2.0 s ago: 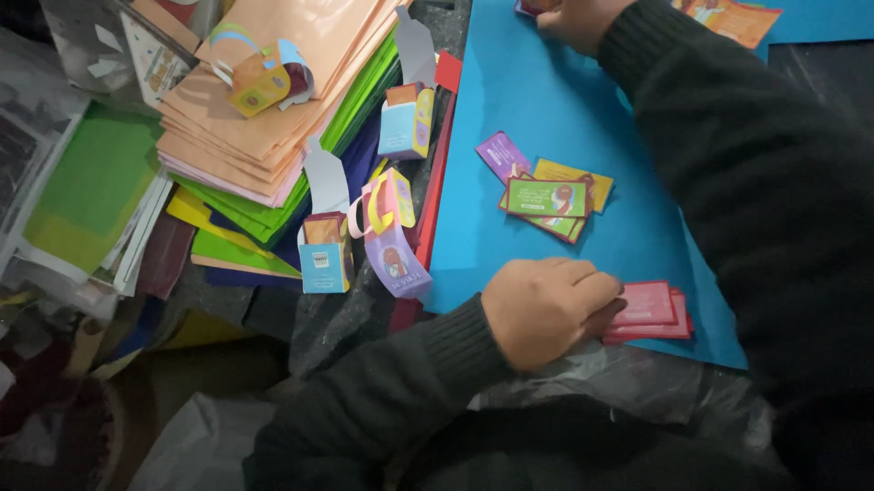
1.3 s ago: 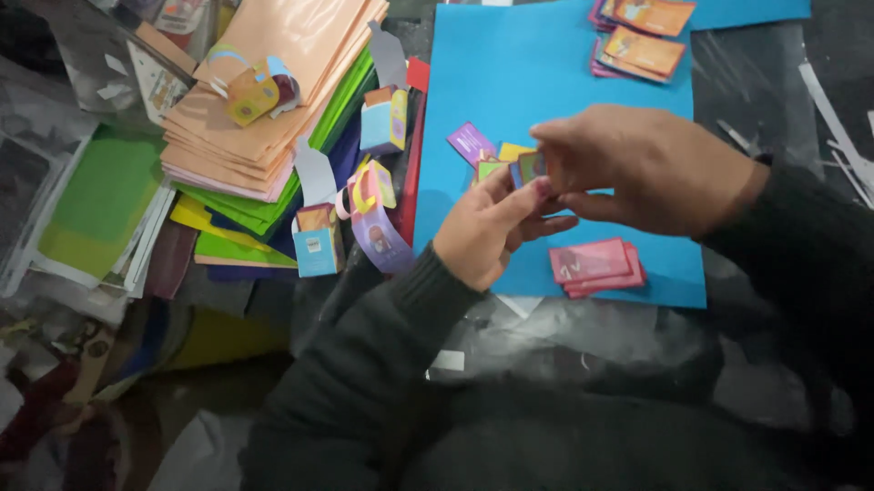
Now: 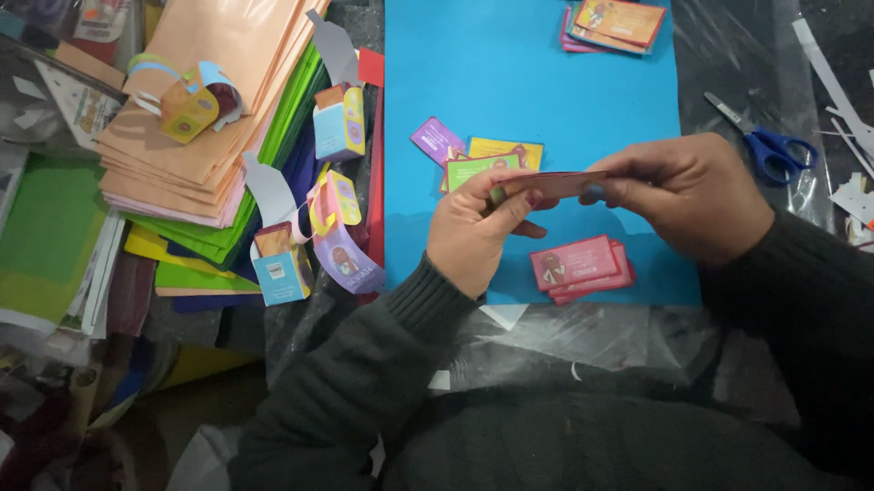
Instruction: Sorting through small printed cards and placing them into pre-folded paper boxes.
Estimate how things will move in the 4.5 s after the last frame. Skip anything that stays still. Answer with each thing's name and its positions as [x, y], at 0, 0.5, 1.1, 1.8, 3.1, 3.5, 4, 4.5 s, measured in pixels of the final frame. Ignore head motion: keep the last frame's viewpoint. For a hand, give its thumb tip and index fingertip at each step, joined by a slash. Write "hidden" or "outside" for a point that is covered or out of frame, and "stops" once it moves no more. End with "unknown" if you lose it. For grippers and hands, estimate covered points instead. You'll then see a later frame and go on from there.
bunch of pink printed cards: [582, 269] [582, 269] [582, 269] [582, 269] [575, 274] [653, 146] [585, 199] [620, 130]
stack of mixed-color printed cards: [549, 185] [556, 192] [567, 189] [563, 194] [537, 184] [579, 245] [589, 247] [589, 247]
left hand: [530, 197]/[536, 177] [533, 198]/[544, 179] [539, 209]/[550, 173] [534, 207]/[547, 173] [519, 198]/[517, 156] [552, 239]/[555, 198] [553, 222]/[556, 205] [526, 202]/[538, 205]
right hand: [606, 189]/[589, 179] [620, 180]/[591, 179] [623, 169]/[606, 168] [618, 170]/[600, 185] [592, 282]/[594, 244] [672, 171]/[654, 155] [611, 194]/[592, 171] [646, 134]/[631, 135]

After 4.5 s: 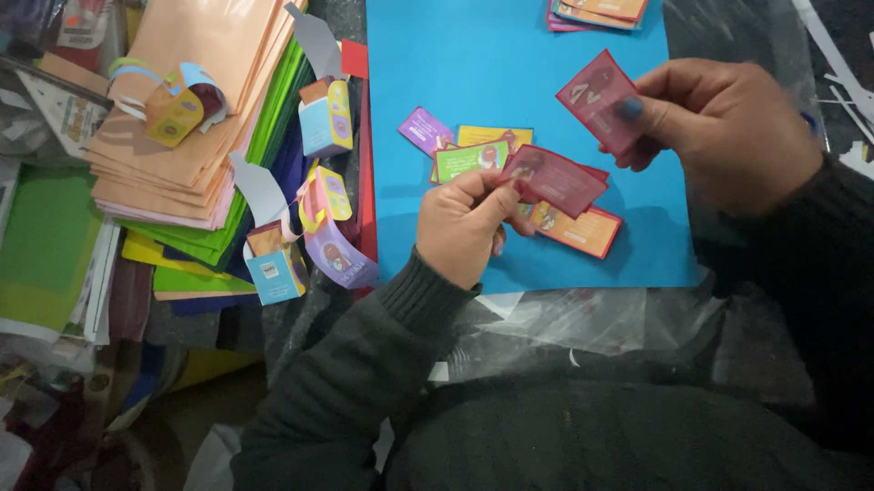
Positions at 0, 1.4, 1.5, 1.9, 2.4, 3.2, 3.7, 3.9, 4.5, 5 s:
bunch of pink printed cards: [606, 106] [571, 178] [572, 178] [597, 116] [608, 103] [603, 112] [617, 79] [577, 143] [559, 178] [559, 194]
pink printed card: [553, 180] hidden hidden [550, 176] [546, 177] [542, 181] [511, 157] [539, 185] [544, 195] [540, 198]
left hand: [512, 185]/[525, 188] [519, 193]/[533, 197] [519, 193]/[535, 196] [509, 189]/[523, 192] [499, 177]/[516, 184] [497, 178]/[504, 175] [473, 163]/[474, 152] [504, 185]/[507, 160] [510, 190]/[516, 176] [516, 192]/[526, 181]
right hand: [630, 109]/[616, 110] [590, 175]/[585, 168] [595, 170]/[588, 171] [621, 123]/[610, 128] [628, 109]/[616, 119] [630, 117]/[628, 123] [640, 90]/[634, 90] [609, 141]/[602, 135] [593, 178]/[587, 171] [588, 195]/[580, 183]

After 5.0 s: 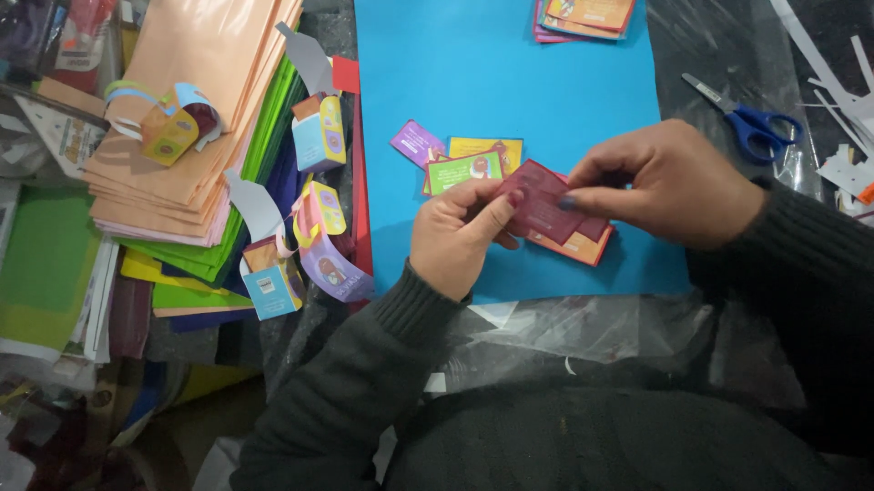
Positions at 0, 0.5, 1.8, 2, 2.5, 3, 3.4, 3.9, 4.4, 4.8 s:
bunch of pink printed cards: [549, 203] [537, 188] [446, 167] [453, 181] [447, 175] stops
stack of mixed-color printed cards: [572, 243] [572, 243] [550, 226] [549, 224] [544, 231] [552, 232] [525, 197] [532, 194] stops
orange card with red border: hidden hidden hidden hidden hidden hidden [520, 191] [524, 181] [534, 175] [538, 177]
left hand: [509, 200]/[519, 190] [498, 195]/[509, 191] [426, 162]/[416, 159] [438, 175]/[424, 168] [520, 219]/[491, 171] [539, 246]/[538, 218] [526, 222]/[526, 164] [522, 217]/[524, 170] [521, 212]/[525, 183] [517, 211]/[522, 186]
right hand: [579, 202]/[572, 191] [606, 149]/[587, 113] [563, 256]/[574, 201] [563, 267]/[567, 210] [568, 260]/[566, 214] [572, 243]/[564, 211] [573, 197]/[550, 162] [584, 174]/[571, 156] [586, 167]/[582, 176] [585, 167]/[578, 174]

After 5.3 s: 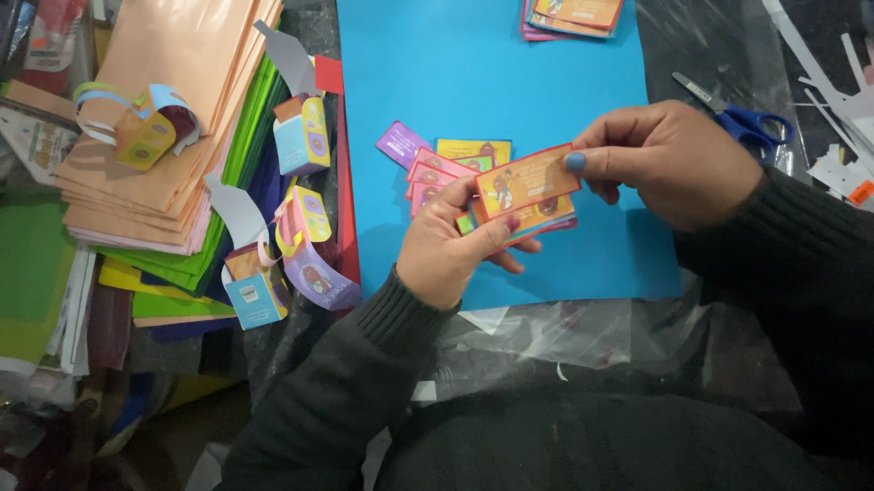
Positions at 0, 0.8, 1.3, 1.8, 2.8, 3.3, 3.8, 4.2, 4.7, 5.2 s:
stack of mixed-color printed cards: [524, 199] [520, 199] [521, 199] [522, 214] stops
orange card with red border: [529, 180] [574, 103] [581, 152] [600, 155] stops
orange card with blue border: [535, 213] [521, 193] [522, 195] [535, 183] [593, 74] [596, 94] [572, 143] [566, 149] [563, 142] [624, 70]
left hand: [509, 220]/[511, 186] [515, 230]/[509, 171] [518, 229]/[513, 173] [516, 227]/[514, 174] [504, 208]/[518, 190] [502, 211]/[518, 191] [500, 209]/[514, 193] stops
right hand: [577, 163]/[574, 174] [628, 90]/[619, 102] [620, 132]/[647, 122] [581, 168]/[578, 163] [642, 75]/[623, 87] [639, 80]/[634, 57] [627, 103]/[629, 75] [620, 116]/[614, 92] [616, 116]/[611, 99] [628, 107]/[613, 84]

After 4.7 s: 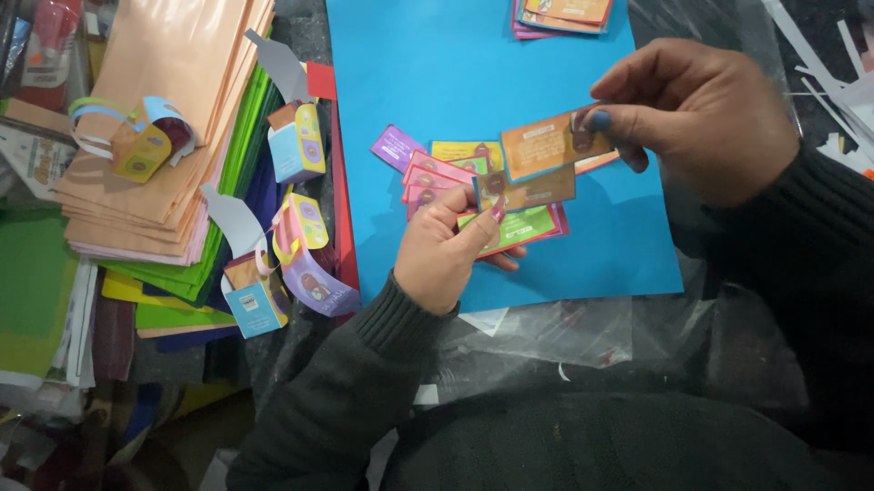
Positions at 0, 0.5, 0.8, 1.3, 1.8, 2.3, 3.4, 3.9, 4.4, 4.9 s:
stack of mixed-color printed cards: [516, 221] [515, 220] [510, 216] [507, 210] [499, 203] stops
orange card with blue border: [557, 143] [612, 71] [612, 78] [614, 90] [605, 95] [603, 96] [595, 98] [591, 115] [593, 109] [599, 103]
orange card with blue border: [526, 190] [524, 183] [516, 180] [511, 172] [498, 165] stops
green card with red border: [512, 226] [513, 225] [507, 222] [504, 215] [495, 208] stops
left hand: [497, 209]/[513, 196] [496, 207]/[511, 203] [489, 202]/[506, 196] [485, 198]/[501, 188] [474, 192]/[493, 182] stops
right hand: [609, 117]/[603, 99] [620, 106]/[605, 84] [617, 106]/[610, 100] [607, 119]/[590, 115] [607, 118]/[585, 110] [609, 127]/[583, 107] [601, 135]/[575, 99] [597, 133]/[578, 105] [594, 136]/[586, 85] [602, 129]/[596, 60]

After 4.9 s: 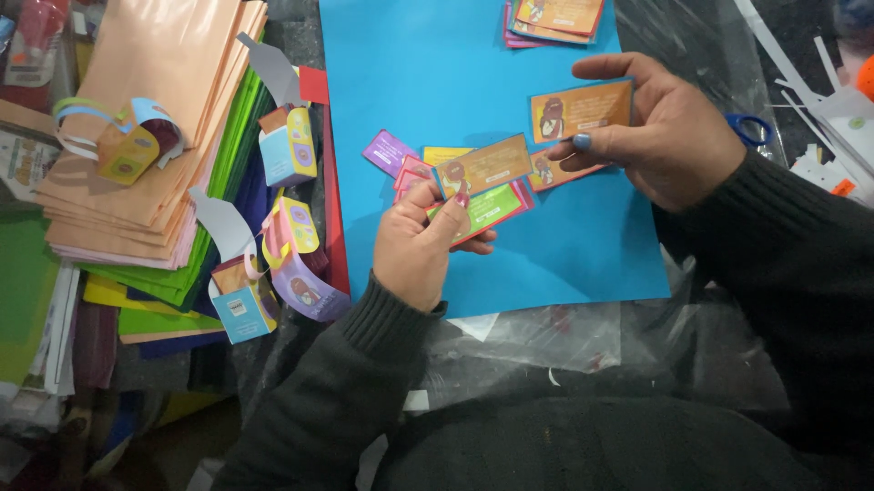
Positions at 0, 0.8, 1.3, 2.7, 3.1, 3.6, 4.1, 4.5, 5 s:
stack of mixed-color printed cards: [486, 203] [483, 202] [490, 208] [507, 212] [515, 210] [500, 197] [500, 191] [512, 198] [519, 201]
orange card with blue border: [582, 110] [577, 151] [548, 164] [548, 164] hidden hidden hidden hidden hidden
orange card with blue border: [483, 168] [481, 166] [489, 173] [539, 157] [539, 157] [539, 157] [539, 157] hidden hidden
green card with red border: [482, 209] [479, 208] [484, 214] [503, 210] [511, 192] [566, 124] [570, 161] [538, 165] hidden
left hand: [460, 195]/[477, 188] [457, 192]/[472, 187] [464, 200]/[480, 191] [500, 236]/[497, 182] [495, 230]/[495, 185] [476, 209]/[477, 183] [469, 202]/[475, 170] [479, 213]/[476, 158] [499, 233]/[498, 169]
right hand: [586, 138]/[580, 71] [580, 143]/[578, 130] [575, 144]/[601, 98] [554, 204]/[538, 176] [558, 183]/[551, 180] [606, 123]/[605, 131] [598, 157]/[624, 145] [552, 192]/[547, 184] [563, 173]/[546, 174]

